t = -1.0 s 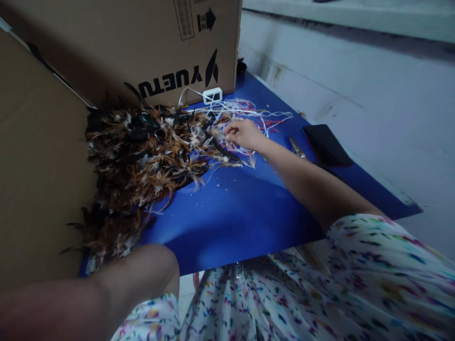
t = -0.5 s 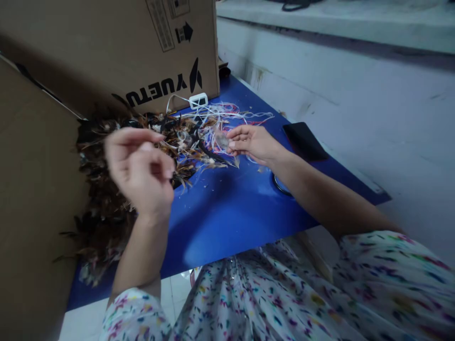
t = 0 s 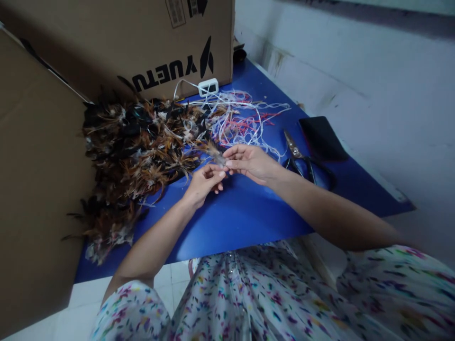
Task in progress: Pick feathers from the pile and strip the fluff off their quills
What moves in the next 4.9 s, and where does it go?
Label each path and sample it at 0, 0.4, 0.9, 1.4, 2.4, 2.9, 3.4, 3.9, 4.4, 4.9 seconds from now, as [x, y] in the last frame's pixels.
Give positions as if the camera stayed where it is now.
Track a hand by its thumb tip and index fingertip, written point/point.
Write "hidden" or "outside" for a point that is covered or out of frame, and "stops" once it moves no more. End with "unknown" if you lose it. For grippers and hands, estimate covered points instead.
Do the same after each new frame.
small bunch of tan and grey feathers: [215, 154] [217, 157] [221, 157] [224, 159] [221, 159] [220, 161] [220, 162] [219, 160] stops
small grey-brown feather: hidden hidden hidden hidden hidden hidden hidden [244, 156] [245, 159] [233, 141]
left hand: [230, 172]/[222, 171] [229, 175]/[221, 179] [224, 174]/[215, 176] [226, 175]/[220, 177] [225, 172]/[220, 176] [225, 172]/[220, 176] [225, 172]/[220, 177] [223, 170]/[217, 175] stops
right hand: [223, 166]/[226, 156] [222, 174]/[225, 162] [222, 171]/[227, 166] [221, 171]/[228, 169] [221, 167]/[225, 166] [221, 169]/[223, 168] [219, 170]/[223, 170] [245, 158]/[246, 158] [248, 161]/[247, 164] [236, 151]/[241, 150]

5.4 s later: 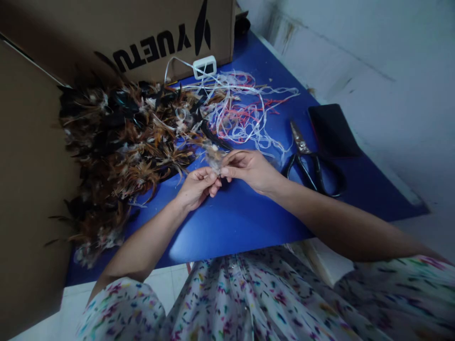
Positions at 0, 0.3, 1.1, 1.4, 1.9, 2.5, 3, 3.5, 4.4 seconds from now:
small bunch of tan and grey feathers: [215, 159] [216, 160] [217, 165] [218, 163] [210, 153] [210, 178] [186, 172] [168, 162] [169, 160]
left hand: [221, 174]/[217, 179] [222, 176]/[217, 182] [223, 179]/[217, 184] [222, 177]/[216, 181] [216, 169]/[210, 175] [207, 187]/[204, 189] [181, 180]/[185, 185] [172, 172]/[175, 177] [174, 171]/[175, 174]
right hand: [219, 173]/[223, 169] [219, 173]/[223, 169] [218, 178]/[221, 173] [221, 172]/[223, 167] [273, 161]/[271, 159] [209, 156]/[206, 159] [153, 149]/[156, 151] [166, 139]/[170, 135] [189, 151]/[186, 154]

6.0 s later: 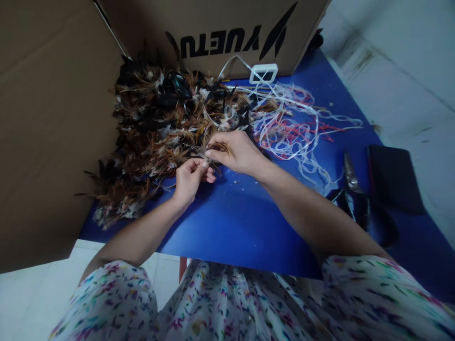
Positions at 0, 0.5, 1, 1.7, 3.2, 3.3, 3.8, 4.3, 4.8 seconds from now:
small bunch of tan and grey feathers: [203, 153] [203, 154] [203, 152] [203, 152] [200, 139] [195, 139] [182, 134] [187, 136] [189, 137]
left hand: [212, 160]/[206, 166] [213, 161]/[207, 165] [212, 160]/[206, 165] [215, 169]/[208, 179] [205, 158]/[204, 160] [202, 155]/[200, 157] [191, 148]/[189, 153] [195, 149]/[193, 155] [196, 151]/[194, 156]
right hand: [208, 152]/[209, 154] [210, 152]/[209, 154] [209, 154]/[209, 155] [207, 170]/[212, 166] [213, 147]/[216, 144] [221, 137]/[223, 135] [237, 137]/[230, 137] [230, 143]/[229, 139] [235, 135]/[228, 131]

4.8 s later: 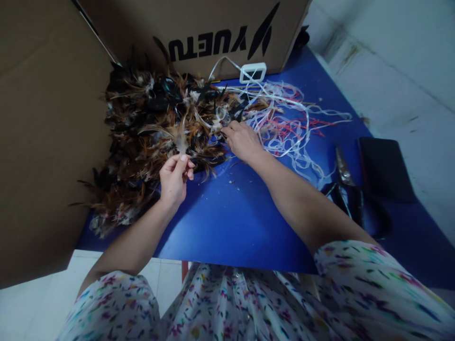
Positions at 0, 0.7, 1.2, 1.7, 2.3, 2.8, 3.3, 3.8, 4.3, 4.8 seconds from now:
small bunch of tan and grey feathers: [181, 140] [182, 140] [183, 141] [183, 141] [187, 142] [178, 138] [157, 134] [151, 132] [142, 130] [126, 125]
left hand: [188, 154]/[188, 159] [190, 155]/[190, 159] [191, 156]/[190, 160] [191, 157]/[191, 161] [194, 158]/[194, 162] [187, 154]/[185, 159] [168, 144]/[168, 153] [165, 144]/[166, 153] [156, 140]/[159, 149] [143, 138]/[149, 147]
right hand: [228, 135]/[221, 132] [235, 118]/[231, 116] [232, 115]/[233, 113] [232, 120]/[233, 114] [219, 125]/[222, 119] [227, 130]/[225, 127] [208, 149]/[201, 146] [213, 137]/[210, 140] [191, 176]/[182, 176] [209, 158]/[207, 161]

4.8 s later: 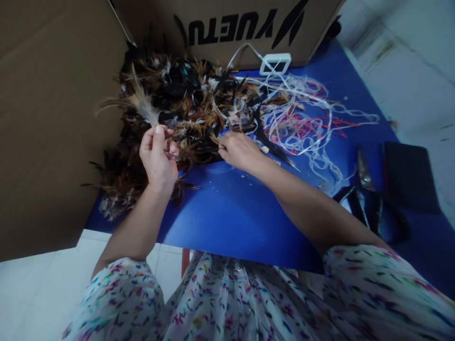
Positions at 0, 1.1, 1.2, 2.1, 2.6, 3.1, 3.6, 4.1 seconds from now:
small bunch of tan and grey feathers: [144, 106] [183, 123] [180, 122] [180, 122] [202, 130] [223, 145] [231, 151] [253, 159]
fluffy tan feather: hidden hidden hidden [234, 107] [247, 128] [242, 143] [254, 154] [262, 159]
left hand: [161, 121]/[165, 132] [190, 137]/[189, 142] [186, 136]/[186, 141] [187, 136]/[187, 141] [209, 147]/[206, 153] [227, 161]/[220, 165] [234, 168]/[227, 171] [253, 173]/[245, 177]
right hand: [222, 150]/[219, 153] [237, 133]/[234, 132] [238, 131]/[234, 128] [238, 109]/[241, 117] [246, 120]/[256, 133] [234, 139]/[248, 149] [252, 147]/[262, 155] [259, 149]/[264, 158]

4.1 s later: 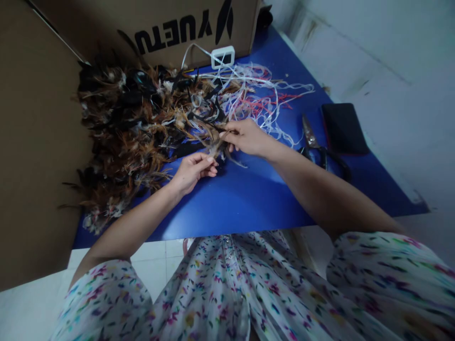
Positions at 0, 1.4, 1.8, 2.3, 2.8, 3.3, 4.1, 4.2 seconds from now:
small bunch of tan and grey feathers: [214, 145] [207, 140] [212, 141] [219, 144] [219, 144] [219, 146] [189, 125] [185, 124]
fluffy tan feather: [224, 144] [224, 150] [225, 125] [224, 138] [223, 140] [223, 141] hidden hidden
left hand: [216, 157]/[213, 163] [208, 153]/[205, 157] [213, 158]/[212, 162] [217, 161]/[214, 167] [217, 160]/[214, 167] [216, 159]/[213, 168] [197, 145]/[195, 149] [194, 142]/[192, 147]
right hand: [219, 136]/[225, 143] [234, 154]/[231, 150] [222, 137]/[229, 137] [214, 152]/[223, 151] [213, 156]/[222, 154] [212, 157]/[223, 156] [226, 142]/[222, 141] [225, 145]/[219, 145]

